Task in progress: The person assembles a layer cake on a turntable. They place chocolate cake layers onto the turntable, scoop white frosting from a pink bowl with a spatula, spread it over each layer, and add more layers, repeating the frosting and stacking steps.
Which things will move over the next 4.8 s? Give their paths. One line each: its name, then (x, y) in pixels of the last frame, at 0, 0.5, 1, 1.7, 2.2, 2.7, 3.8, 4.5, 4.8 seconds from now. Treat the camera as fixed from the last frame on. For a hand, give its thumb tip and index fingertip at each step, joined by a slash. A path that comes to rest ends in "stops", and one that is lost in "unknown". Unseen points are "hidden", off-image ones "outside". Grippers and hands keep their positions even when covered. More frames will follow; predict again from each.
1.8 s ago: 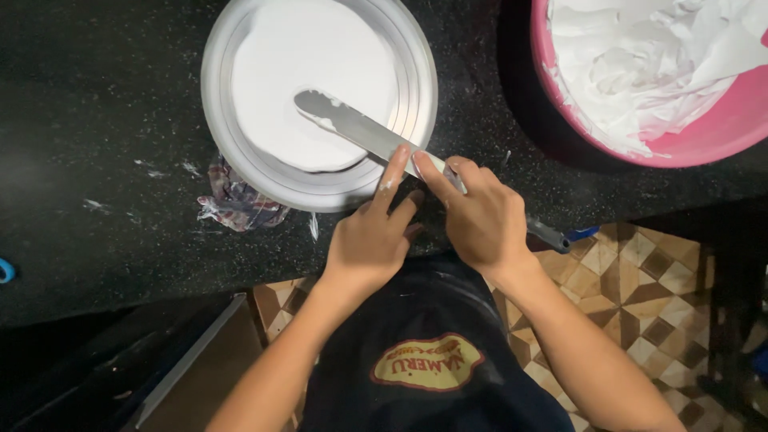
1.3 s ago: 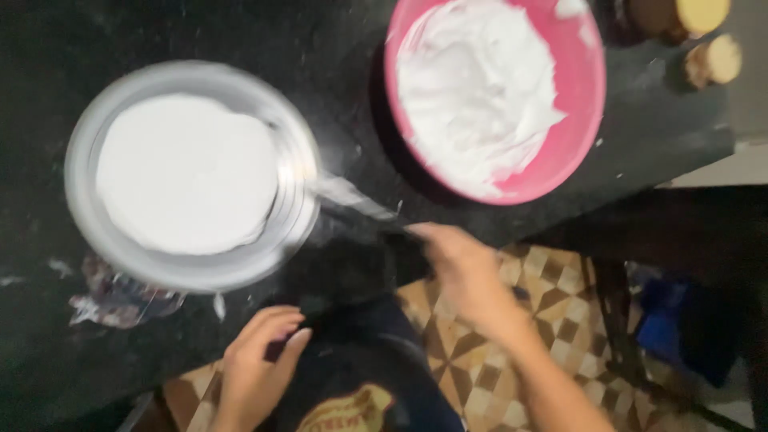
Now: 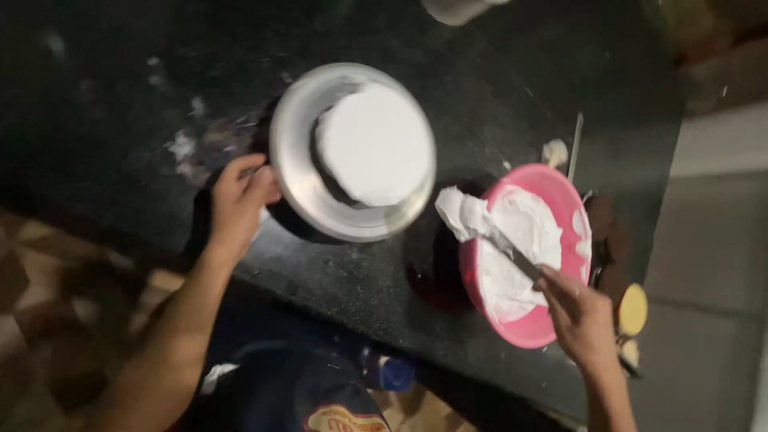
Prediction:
long metal icing spatula with black handle: (528, 266) (383, 163) (372, 144) (395, 130) (570, 310) (519, 324) (385, 124) (392, 140) (397, 120)
round silver cake turntable: (353, 152) (335, 150) (337, 144) (344, 144) (365, 147) (371, 147) (347, 144) stops
left hand: (272, 177)/(269, 167) (316, 211)/(315, 197) (302, 182)/(297, 163) (304, 195)/(298, 176) (312, 210)/(305, 193) (325, 218)/(320, 202) (331, 206)/(323, 196) (316, 174)/(307, 159) (336, 207)/(334, 202)
right hand: (540, 288)/(540, 270) (378, 182)/(350, 166) (384, 174)/(354, 151) (413, 167)/(376, 131) (571, 313)/(564, 296) (519, 319)/(508, 306) (390, 147)/(353, 123) (391, 160)/(361, 142) (387, 136)/(362, 120)

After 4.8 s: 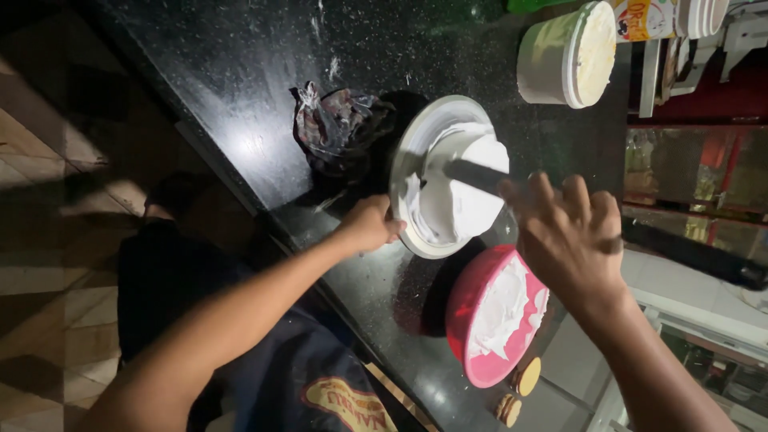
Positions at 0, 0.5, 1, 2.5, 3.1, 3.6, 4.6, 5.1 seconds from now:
long metal icing spatula with black handle: (546, 202) (542, 203) (534, 227) (476, 394) (611, 257) (567, 196) (557, 324) (478, 372)
round silver cake turntable: (444, 176) (445, 175) (448, 177) (429, 163) (442, 172) (447, 169) (443, 172) (432, 161)
white frosted layer cake: (468, 185) (467, 180) (472, 185) (435, 162) (467, 172) (474, 173) (462, 176) (439, 158)
left hand: (404, 222)/(400, 215) (405, 204)/(397, 188) (402, 169)/(399, 167) (374, 203)/(373, 193) (399, 219)/(400, 198) (407, 215)/(401, 200) (384, 188)/(386, 175) (373, 191)/(372, 182)
right hand: (529, 208)/(512, 184) (532, 209)/(511, 183) (524, 238)/(510, 219) (481, 390)/(469, 380) (598, 276)/(602, 254) (545, 213)/(525, 179) (557, 327)/(554, 315) (482, 368)/(479, 363)

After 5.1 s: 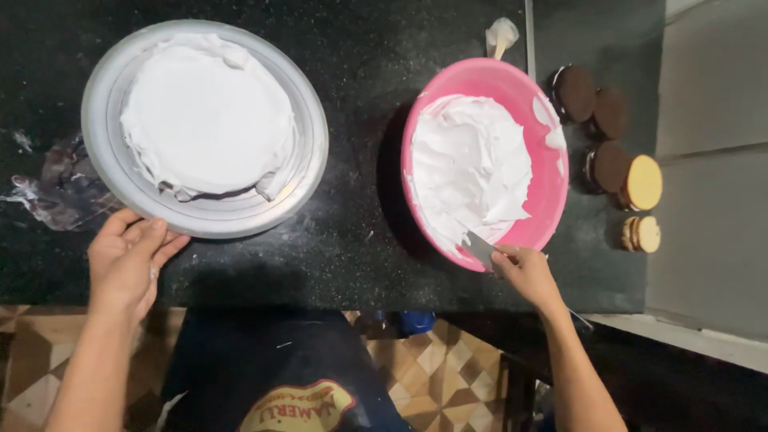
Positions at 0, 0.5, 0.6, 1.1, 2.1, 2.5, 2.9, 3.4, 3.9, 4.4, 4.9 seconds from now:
long metal icing spatula with black handle: (498, 262) (457, 175) (377, 139) (74, 123) (124, 129) (138, 148) (150, 154) (333, 183) (496, 304) (413, 215) (340, 165)
round silver cake turntable: (204, 128) (207, 129) (209, 130) (193, 130) (222, 122) (209, 127) (213, 124) (192, 130) (215, 121) (232, 122) (232, 122)
white frosted layer cake: (209, 118) (207, 111) (205, 111) (186, 116) (222, 109) (210, 113) (215, 111) (193, 119) (216, 109) (232, 112) (232, 112)
left hand: (161, 220)/(160, 209) (183, 211)/(187, 193) (200, 210)/(206, 193) (173, 198)/(162, 184) (208, 195)/(209, 191) (197, 197)/(204, 186) (176, 178)/(174, 158) (85, 138)/(91, 134) (99, 122)/(124, 111) (372, 258)/(389, 238) (310, 220)/(330, 200)
right hand: (498, 255)/(496, 250) (465, 191)/(459, 174) (391, 162)/(375, 135) (97, 149)/(53, 139) (133, 142)/(115, 134) (148, 176)/(140, 164) (161, 183)/(149, 173) (339, 204)/(324, 188) (486, 335)/(495, 310) (429, 253)/(427, 218) (369, 204)/(350, 162)

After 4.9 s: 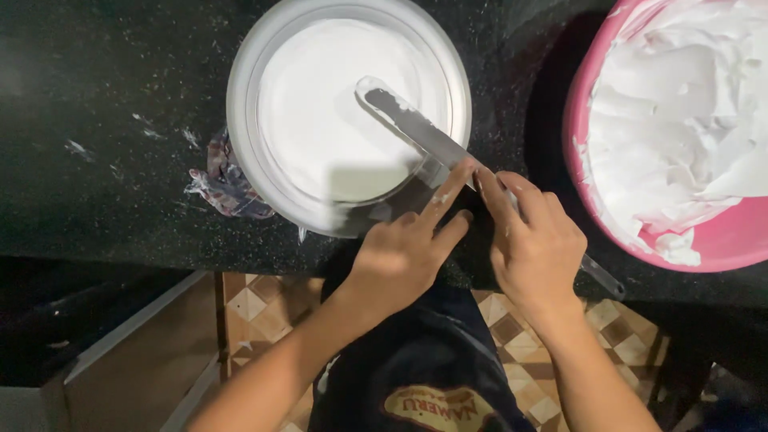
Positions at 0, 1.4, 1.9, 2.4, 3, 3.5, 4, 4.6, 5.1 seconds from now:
long metal icing spatula with black handle: (470, 170) (442, 197) (656, 248) (677, 285) (405, 289) (193, 307) (441, 311) (539, 209) (476, 133)
crumpled plaid cloth: (228, 182) (228, 182) (228, 182) (228, 182) (229, 263) (237, 267) (207, 199) stops
left hand: (434, 236)/(458, 213) (420, 253)/(434, 233) (356, 261)/(347, 229) (282, 205)/(260, 175) (206, 280)/(214, 244) (226, 267)/(220, 248) (257, 223)/(262, 204) (243, 206)/(277, 182) (249, 215)/(300, 196)
right hand: (507, 216)/(484, 170) (475, 243)/(448, 197) (623, 282)/(647, 255) (655, 308)/(650, 296) (439, 321)/(448, 291) (253, 349)/(220, 283) (458, 365)/(444, 317) (547, 269)/(554, 225) (501, 177)/(483, 141)

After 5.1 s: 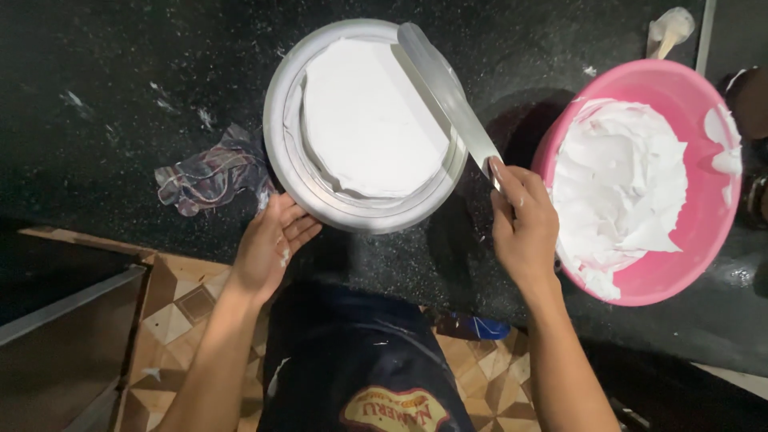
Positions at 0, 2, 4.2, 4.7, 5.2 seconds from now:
long metal icing spatula with black handle: (486, 156) (549, 346) (437, 230) (428, 230) (449, 244)
white frosted layer cake: (374, 116) (376, 118) (388, 127) stops
left hand: (269, 193)/(312, 189) (277, 59)/(296, 67) unknown
right hand: (498, 195)/(493, 161) (531, 377)/(533, 364) (460, 224)/(417, 222) (447, 222)/(408, 225) (483, 230)/(436, 224)

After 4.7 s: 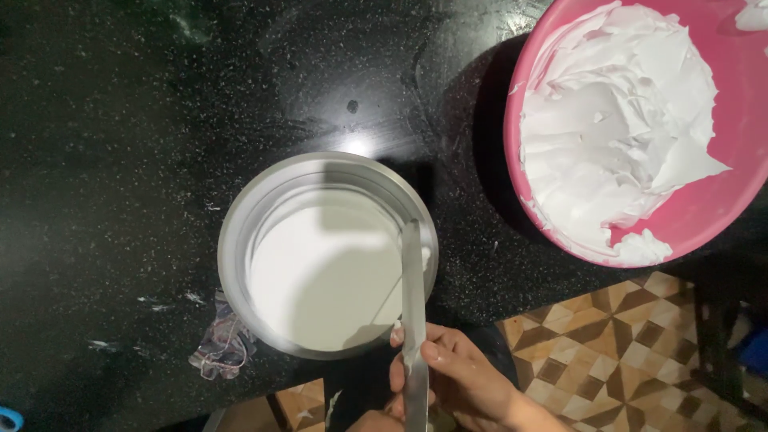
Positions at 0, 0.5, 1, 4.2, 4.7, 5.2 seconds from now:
long metal icing spatula with black handle: (415, 348) (443, 345) (571, 345) (421, 411) (552, 372) (456, 383)
round silver cake turntable: (328, 254) (328, 254) (326, 267) (352, 283) (330, 265) (330, 271)
white frosted layer cake: (325, 271) (325, 271) (327, 279) (338, 303) (326, 264) (330, 262)
right hand: (427, 340)/(397, 340) (467, 323)/(425, 317) (582, 342)/(556, 350) (449, 385)/(406, 379) (555, 358)/(541, 356) (455, 384)/(453, 343)

